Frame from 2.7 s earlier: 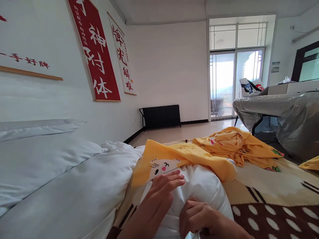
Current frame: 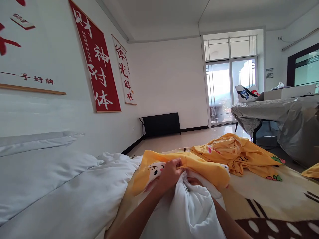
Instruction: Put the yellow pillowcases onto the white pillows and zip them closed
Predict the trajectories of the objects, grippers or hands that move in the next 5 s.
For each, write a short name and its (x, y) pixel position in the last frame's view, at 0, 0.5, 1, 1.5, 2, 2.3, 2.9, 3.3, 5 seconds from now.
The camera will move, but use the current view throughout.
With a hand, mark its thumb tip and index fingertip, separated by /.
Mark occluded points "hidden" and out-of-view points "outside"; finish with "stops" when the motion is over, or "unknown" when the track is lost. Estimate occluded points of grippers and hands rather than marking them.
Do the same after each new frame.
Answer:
white pillow: (189, 209) (184, 222) (182, 219) (170, 218) (176, 216) (175, 212) (174, 210) (179, 202) (191, 219)
yellow rabbit-print pillowcase: (179, 167) (177, 168) (174, 169) (171, 168) (175, 167) (173, 166) (174, 165) (180, 163) (187, 172)
left hand: (184, 168)/(183, 171) (200, 193)/(188, 182) (177, 188)/(180, 181) (174, 176)/(174, 171) (179, 191)/(183, 182) (173, 181)/(176, 178) (174, 173)/(170, 178) (168, 184)/(176, 179) (158, 192)/(159, 190)

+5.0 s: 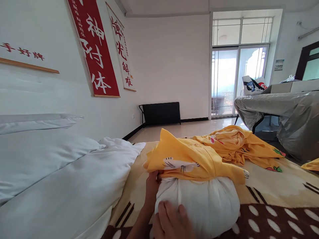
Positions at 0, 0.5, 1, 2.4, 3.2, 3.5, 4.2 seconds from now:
white pillow: (197, 202) (218, 189) (215, 174) (214, 172) (191, 184) (200, 198) (194, 181)
yellow rabbit-print pillowcase: (192, 159) (186, 155) (194, 139) (195, 126) (154, 159) (150, 168) (154, 161)
left hand: (163, 177)/(164, 174) (171, 179)/(174, 188) (206, 146)/(208, 147) (196, 120)/(200, 111) (217, 157)/(216, 156) (222, 177)/(220, 176) (203, 146)/(202, 147)
right hand: (158, 222)/(155, 215) (182, 186)/(179, 179) (218, 156)/(220, 153) (219, 161)/(232, 144) (198, 183)/(197, 162) (209, 173)/(206, 173) (205, 178)/(204, 162)

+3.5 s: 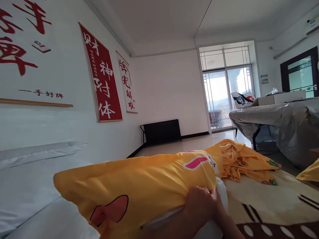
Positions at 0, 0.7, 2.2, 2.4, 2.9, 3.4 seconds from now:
white pillow: (189, 219) (183, 200) (240, 118) (198, 99) (159, 189) (167, 203)
yellow rabbit-print pillowcase: (142, 189) (146, 182) (192, 64) (139, 14) (166, 195) (165, 190)
left hand: (209, 194)/(208, 193) (190, 164)/(190, 165) (204, 121)/(195, 144) (140, 136)/(134, 161) (163, 228)/outside outside
right hand: (198, 191)/(197, 192) (194, 197)/(193, 180) (189, 123)/(187, 106) (169, 126)/(154, 118) (160, 174)/(158, 166) (145, 192)/(148, 181)

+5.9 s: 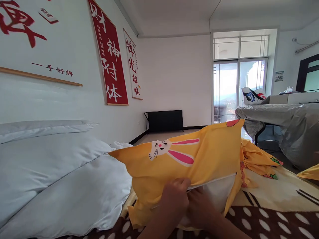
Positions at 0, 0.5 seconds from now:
white pillow: (209, 198) (213, 180)
left hand: (179, 192)/(187, 192) (196, 194)/(200, 195)
right hand: (182, 205)/(179, 200) (189, 187)/(185, 189)

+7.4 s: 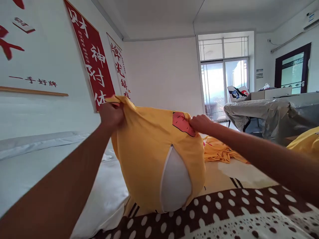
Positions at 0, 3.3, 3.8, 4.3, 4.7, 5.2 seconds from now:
white pillow: hidden (182, 188) (181, 162) (177, 165) (166, 146) (185, 167)
yellow rabbit-print pillowcase: hidden (179, 175) (190, 190) (184, 193) (181, 187) (193, 198)

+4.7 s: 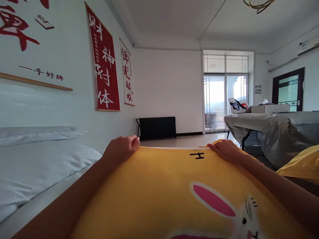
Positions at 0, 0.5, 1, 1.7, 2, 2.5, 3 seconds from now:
white pillow: (172, 148) (188, 173) (182, 152) (187, 181) (188, 170) (188, 147) (184, 188)
yellow rabbit-print pillowcase: (187, 193) (195, 208) (193, 198) (185, 176) (184, 180) (194, 200) (198, 223)
left hand: (139, 141)/(134, 149) (164, 176)/(157, 179) (148, 143)/(148, 145) (158, 187)/(149, 186) (158, 188)/(158, 192) (150, 146)/(140, 155) (144, 203)/(138, 203)
right hand: (210, 145)/(217, 154) (215, 172)/(220, 176) (219, 146)/(222, 147) (222, 181)/(228, 180) (225, 191)/(226, 195) (224, 149)/(234, 151) (226, 185)/(235, 186)

